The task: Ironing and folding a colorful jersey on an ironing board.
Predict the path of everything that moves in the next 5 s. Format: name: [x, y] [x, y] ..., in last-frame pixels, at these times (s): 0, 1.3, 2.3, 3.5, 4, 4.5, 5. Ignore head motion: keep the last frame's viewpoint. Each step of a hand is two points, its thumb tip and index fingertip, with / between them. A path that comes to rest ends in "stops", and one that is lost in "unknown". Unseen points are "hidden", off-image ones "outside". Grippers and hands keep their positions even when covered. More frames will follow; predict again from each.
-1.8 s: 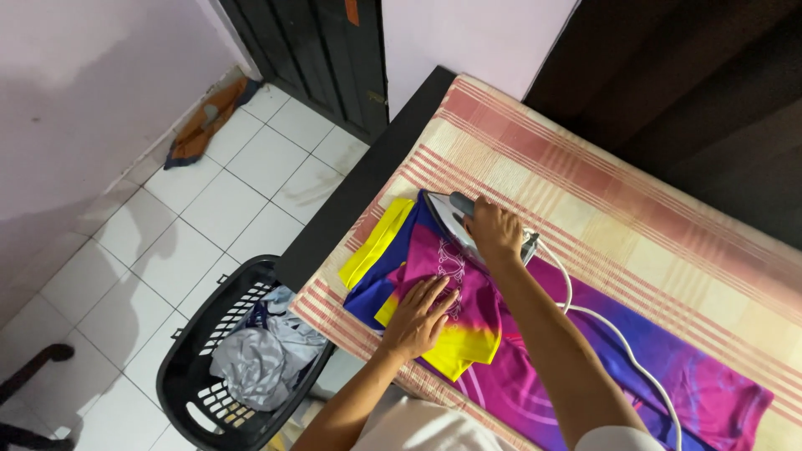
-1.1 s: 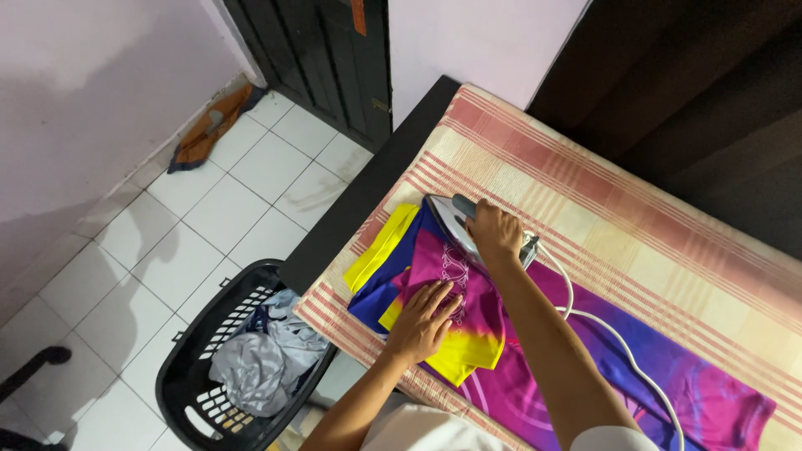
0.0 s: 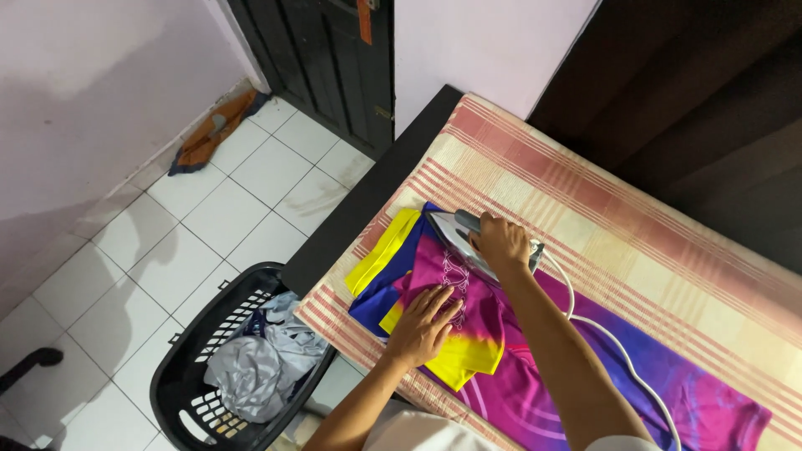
corded clothes iron: [480, 246] [480, 239] [507, 266] [717, 403] [698, 401] [683, 372] [791, 322]
left hand: [449, 325]/[463, 302] [450, 324]/[464, 301] [450, 325]/[464, 302] [499, 343]/[514, 322] [503, 346]/[515, 323] stops
right hand: [474, 239]/[488, 235] [462, 226]/[485, 225] [500, 259]/[519, 255] [720, 400]/[735, 393] [707, 401]/[715, 386] [693, 369]/[701, 357] outside

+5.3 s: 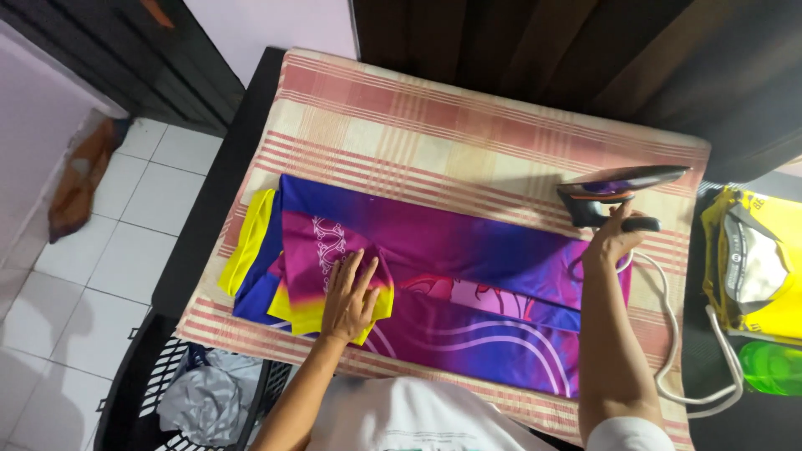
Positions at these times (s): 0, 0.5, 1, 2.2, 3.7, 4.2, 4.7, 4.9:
left hand: [378, 288]/[377, 258] [349, 306]/[352, 277] [297, 336]/[316, 301] [290, 199]/[299, 185] [298, 231]/[297, 213] [335, 232]/[329, 203] [333, 234]/[331, 205] [331, 243]/[331, 219]
right hand: [627, 201]/[623, 213] [416, 296]/[414, 285] [364, 311]/[358, 305] [373, 203]/[372, 196] [359, 219]/[355, 205] [342, 235]/[347, 204] [354, 235]/[364, 207] [419, 244]/[424, 226]

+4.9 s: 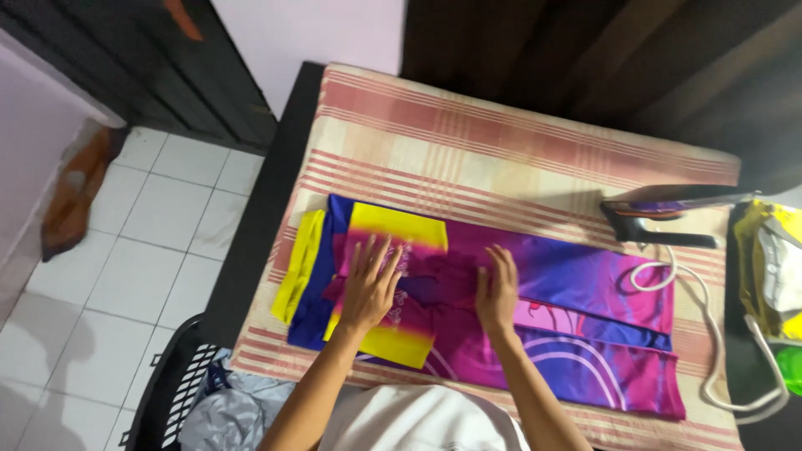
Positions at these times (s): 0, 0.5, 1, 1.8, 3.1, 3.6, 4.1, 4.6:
corded clothes iron: [664, 217] [664, 217] [532, 227] [405, 245] [408, 253] [402, 254] [399, 258] [397, 252]
left hand: [402, 271]/[404, 246] [420, 335]/[426, 315] [381, 336]/[378, 313] [362, 308]/[349, 285] [366, 307]/[346, 288] [360, 308]/[349, 290] stops
right hand: [485, 267]/[489, 249] [658, 241]/[696, 240] [554, 221]/[559, 200] [402, 241]/[398, 227] [410, 249]/[402, 236] [407, 250]/[394, 239] [403, 253]/[391, 242] [399, 249]/[384, 238]

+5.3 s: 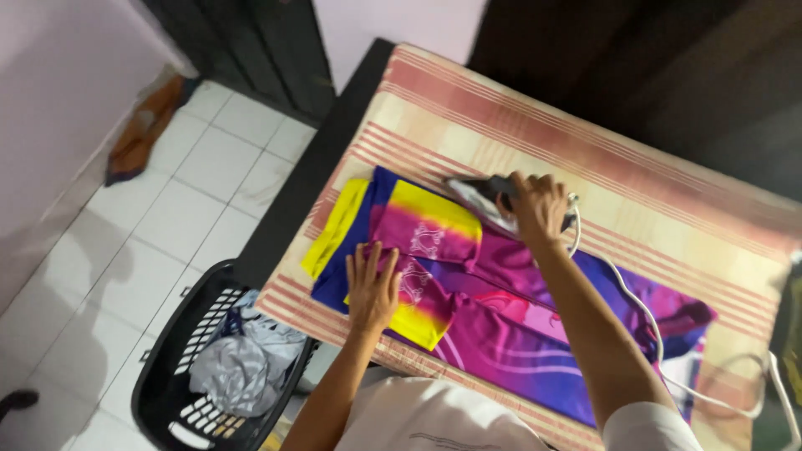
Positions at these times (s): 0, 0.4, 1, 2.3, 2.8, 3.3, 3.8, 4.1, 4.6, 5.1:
corded clothes iron: [506, 207] [680, 192] [700, 209] [710, 216] stops
left hand: [400, 270]/[397, 248] [414, 275]/[409, 254] [495, 310]/[497, 288] [556, 355]/[571, 340] [572, 359]/[587, 345] [578, 363]/[594, 345] [559, 360]/[576, 340] [556, 357]/[573, 337] [570, 367]/[590, 350] [564, 367]/[585, 349]
right hand: [511, 203]/[516, 182] [703, 188]/[729, 195] [705, 217]/[720, 214] [786, 326]/[787, 321] [695, 354]/[733, 349] [670, 352]/[727, 371] [689, 362]/[718, 391] [700, 402]/[734, 417] [697, 445]/outside [698, 388]/[724, 406]

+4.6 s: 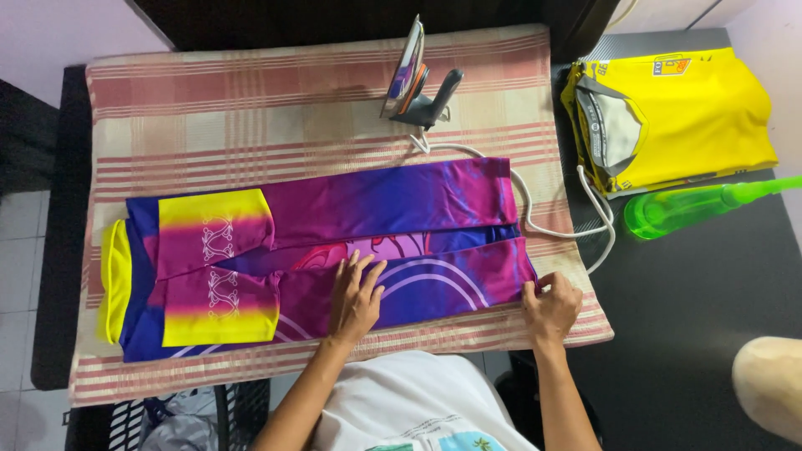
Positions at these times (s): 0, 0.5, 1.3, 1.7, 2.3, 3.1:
left hand: [382, 285]/[386, 261] [380, 288]/[383, 263] [367, 287]/[368, 261] [372, 287]/[374, 260] [373, 288]/[375, 262] [355, 273]/[358, 267]
right hand: [529, 284]/[539, 287] [504, 237]/[531, 239] [516, 242]/[533, 243] [512, 270]/[532, 272] [528, 287]/[544, 281] [523, 241]/[528, 241]

